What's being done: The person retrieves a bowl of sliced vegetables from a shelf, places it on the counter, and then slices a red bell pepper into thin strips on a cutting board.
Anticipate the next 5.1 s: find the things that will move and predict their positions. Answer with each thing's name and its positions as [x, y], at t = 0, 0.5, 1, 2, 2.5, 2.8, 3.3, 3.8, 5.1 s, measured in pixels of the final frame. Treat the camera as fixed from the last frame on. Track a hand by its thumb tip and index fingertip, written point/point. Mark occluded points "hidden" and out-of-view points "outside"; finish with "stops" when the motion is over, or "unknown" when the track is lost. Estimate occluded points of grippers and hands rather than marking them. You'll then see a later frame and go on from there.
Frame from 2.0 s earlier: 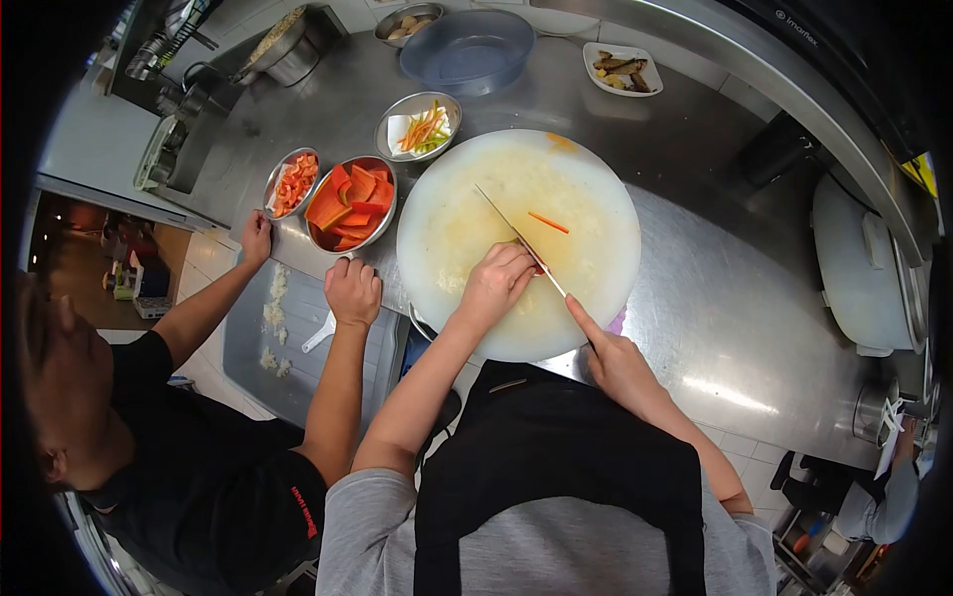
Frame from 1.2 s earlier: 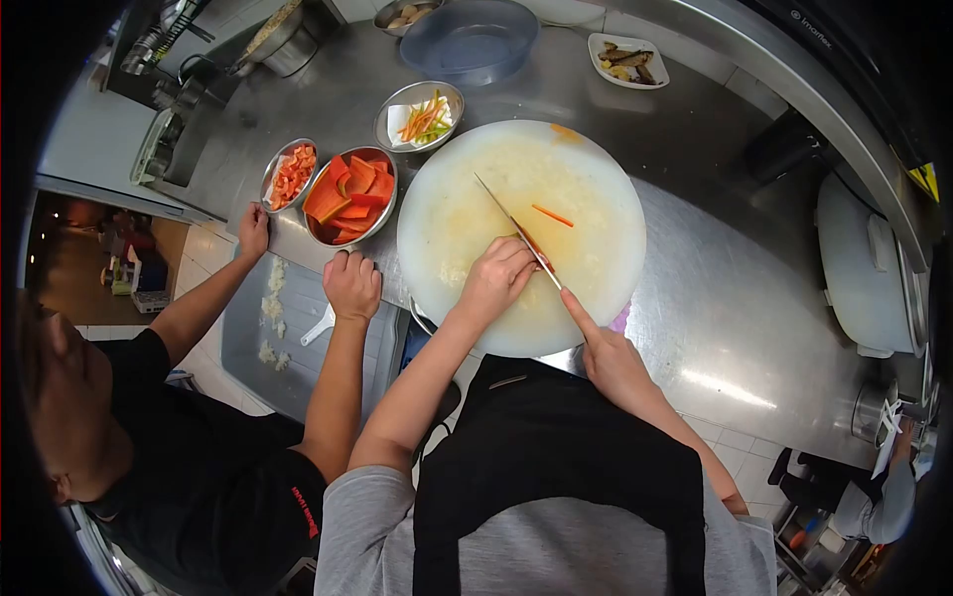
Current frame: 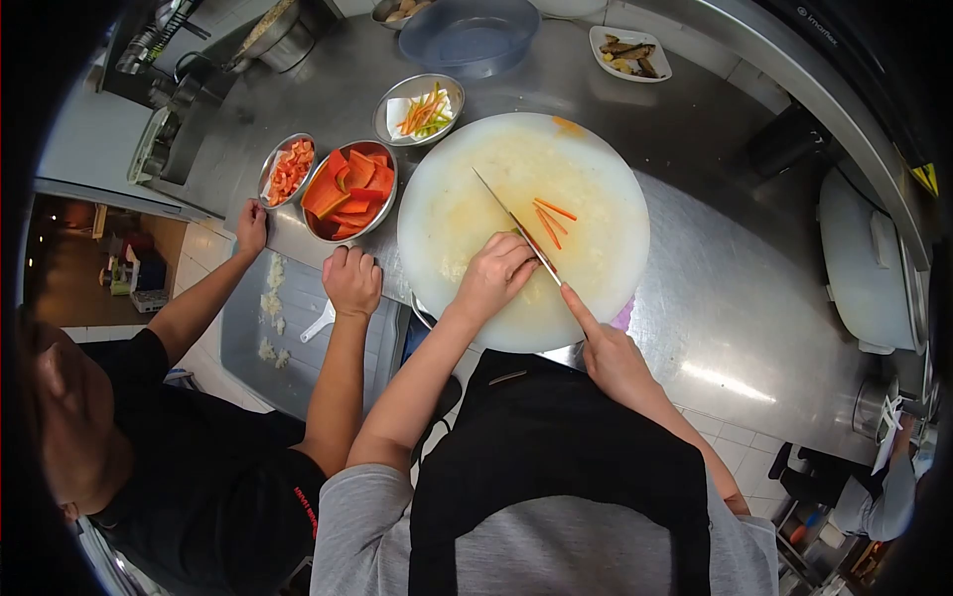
chef's knife with black handle: [533, 244] [532, 245] [529, 243] [522, 237] [527, 246] [530, 224] [515, 233] [522, 245] [520, 245]
right hand: [593, 347]/[570, 286] [597, 347]/[570, 287] [590, 334]/[566, 278] [586, 329]/[559, 270] [592, 345]/[563, 284] [584, 311]/[564, 255] [578, 323]/[552, 268] [588, 340]/[560, 281] [578, 333]/[557, 277]

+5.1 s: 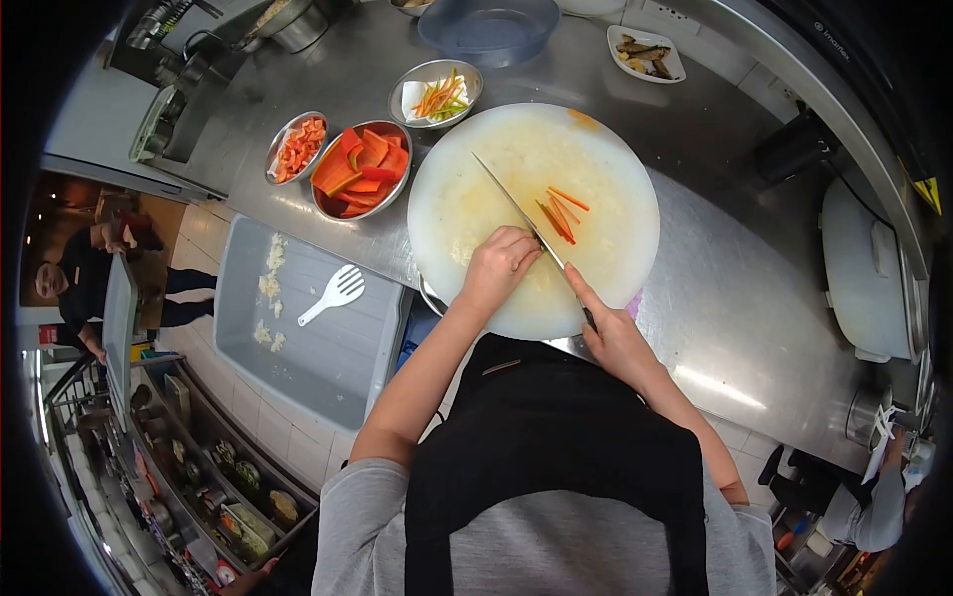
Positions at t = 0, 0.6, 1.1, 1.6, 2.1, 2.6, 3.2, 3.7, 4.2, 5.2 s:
chef's knife with black handle: [535, 231] [542, 208] [554, 214] [552, 235] [544, 246] [541, 237] [601, 185] [609, 195] stops
left hand: [537, 253]/[535, 246] [529, 251]/[529, 245] [532, 260]/[539, 252] [554, 233]/[559, 220] [535, 227]/[540, 216] [544, 187]/[537, 183] [520, 206]/[518, 203] [463, 285]/[444, 257] [418, 448]/[400, 442] [432, 430]/[419, 419]
right hand: [588, 322]/[571, 263] [591, 301]/[576, 238] [606, 304]/[604, 262] [605, 305]/[603, 266] [604, 318]/[608, 282] [604, 310]/[615, 275] [648, 248]/[667, 217] unknown

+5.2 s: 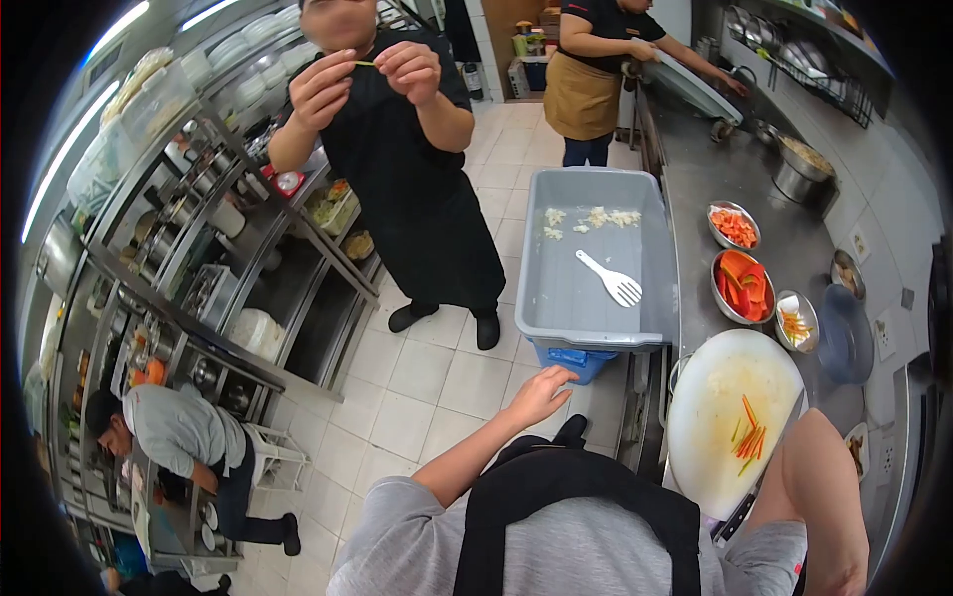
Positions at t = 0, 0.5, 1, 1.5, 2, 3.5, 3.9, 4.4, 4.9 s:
bunch of thin red and green pepper strips: [749, 437] [749, 437] [749, 437] [746, 445] [736, 447] [797, 326] stops
few thin green pepper strips: [746, 463] [746, 463] [746, 463] [746, 463] [746, 463] [746, 463] [748, 455] [747, 457] [763, 426]
left hand: [568, 393]/[574, 380] [631, 409]/[643, 398] [742, 403]/[750, 400] [757, 422]/[759, 421] [735, 432]/[752, 445] [752, 414]/[755, 413] [754, 437]/[765, 434] [756, 438]/[760, 443] [772, 409]/[774, 412]

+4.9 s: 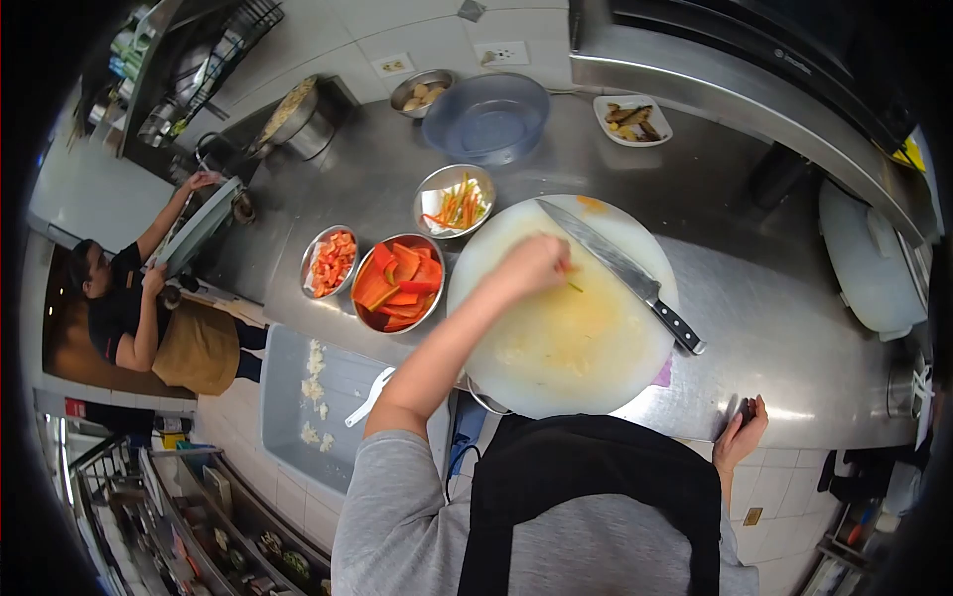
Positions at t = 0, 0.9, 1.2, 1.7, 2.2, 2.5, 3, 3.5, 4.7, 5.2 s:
few thin green pepper strips: [572, 282] [578, 281] [545, 254] [469, 197] [446, 175] [450, 177] [466, 197] hidden hidden hidden
flat piece of red bell pepper: [383, 258] [383, 258] [383, 258] [383, 258] hidden hidden hidden [380, 262] [563, 313] [569, 314]
left hand: [554, 269]/[558, 264] [558, 281]/[566, 273] [534, 257]/[539, 249] [468, 219]/[458, 206] [436, 188]/[435, 185] [437, 189]/[438, 180] [445, 175]/[445, 164] [373, 272]/[374, 258] [540, 319]/[526, 302] [569, 329]/[584, 316]
right hand: [740, 411]/[758, 397] [741, 413]/[758, 396] [741, 410]/[758, 396] [742, 411]/[759, 396] [739, 411]/[756, 397] [739, 414]/[756, 398] [741, 411]/[757, 397] [740, 410]/[756, 394] [739, 411]/[757, 395] [736, 393]/[753, 374]

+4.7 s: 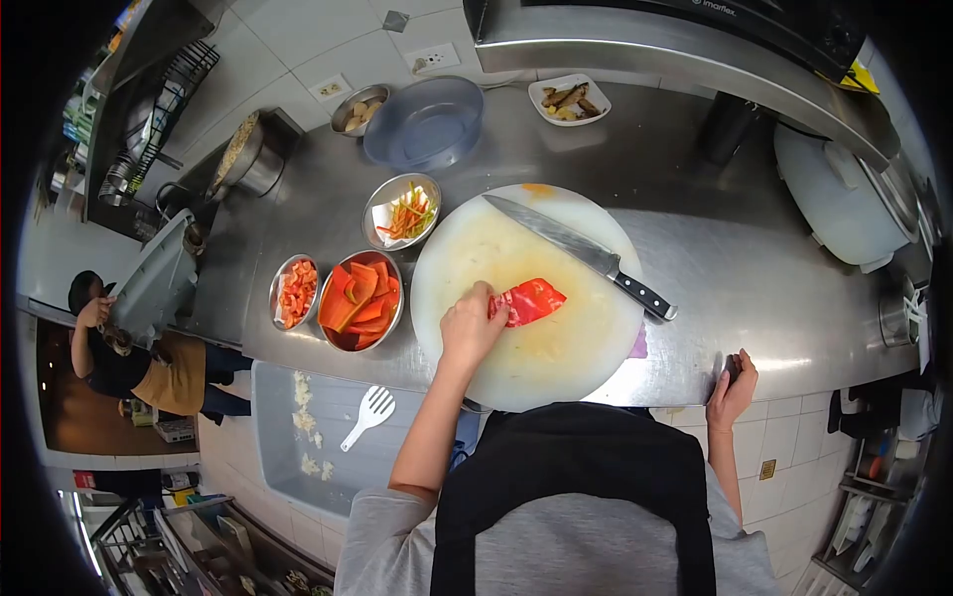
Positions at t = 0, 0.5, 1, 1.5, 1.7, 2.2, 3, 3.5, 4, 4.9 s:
chef's knife with black handle: [585, 250] [585, 250] [581, 253] [591, 320] [589, 318] [592, 320] [583, 309] [581, 316] [579, 314] [583, 325]
left hand: [504, 311]/[486, 297] [534, 316]/[547, 302] [546, 307]/[546, 291] [548, 301]/[550, 287] [549, 300]/[551, 288] [549, 301]/[550, 289] [550, 301]/[549, 288] [549, 300]/[548, 290] [548, 301]/[548, 292] [516, 290]/[517, 280]
right hand: [726, 369]/[742, 350] [719, 351]/[734, 329] [640, 314]/[617, 273] [649, 389]/[625, 346] [658, 384]/[625, 345] [661, 385]/[625, 341] [650, 365]/[617, 322] [649, 382]/[615, 339] [649, 385]/[611, 337] [639, 369]/[610, 327]

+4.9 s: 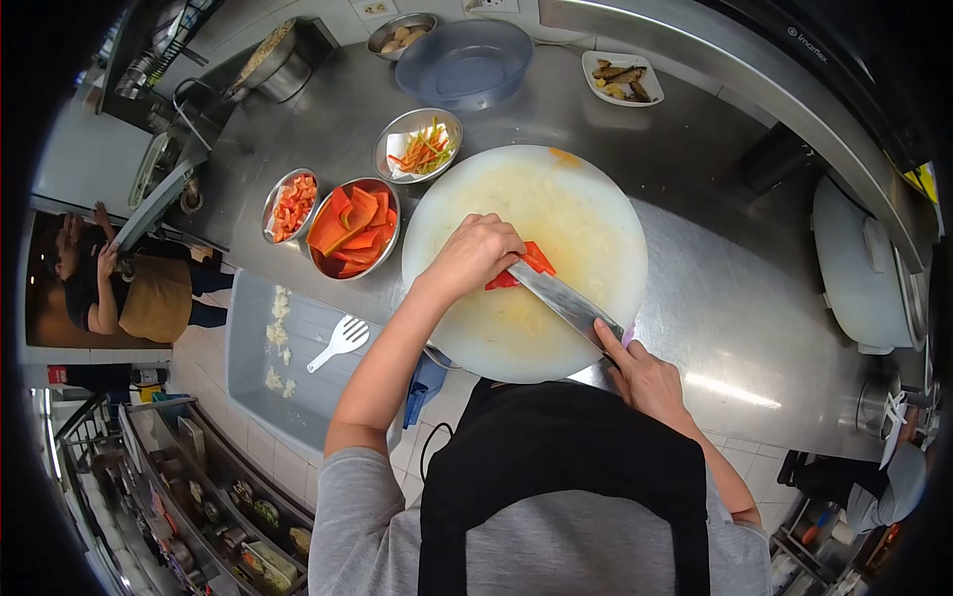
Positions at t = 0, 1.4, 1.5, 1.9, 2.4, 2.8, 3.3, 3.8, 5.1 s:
chef's knife with black handle: [572, 308] [572, 298] [575, 291] [574, 300] [594, 274] [582, 297] [567, 297] stops
small red pepper trimming: [538, 255] [565, 162] stops
left hand: [513, 257]/[517, 247] [522, 244]/[546, 241] [517, 224]/[539, 216] [526, 283]/[535, 266] [561, 269]/[568, 262] [523, 269]/[529, 258] [537, 282]/[542, 270] [538, 290]/[545, 275] [547, 289]/[548, 275]
right hand: [614, 370]/[598, 322] [614, 380]/[608, 325] [614, 380]/[614, 326] [607, 386]/[605, 330] [618, 377]/[625, 320] [613, 387]/[611, 334] [613, 387]/[596, 337] [627, 396]/[603, 341] [621, 386]/[600, 338]

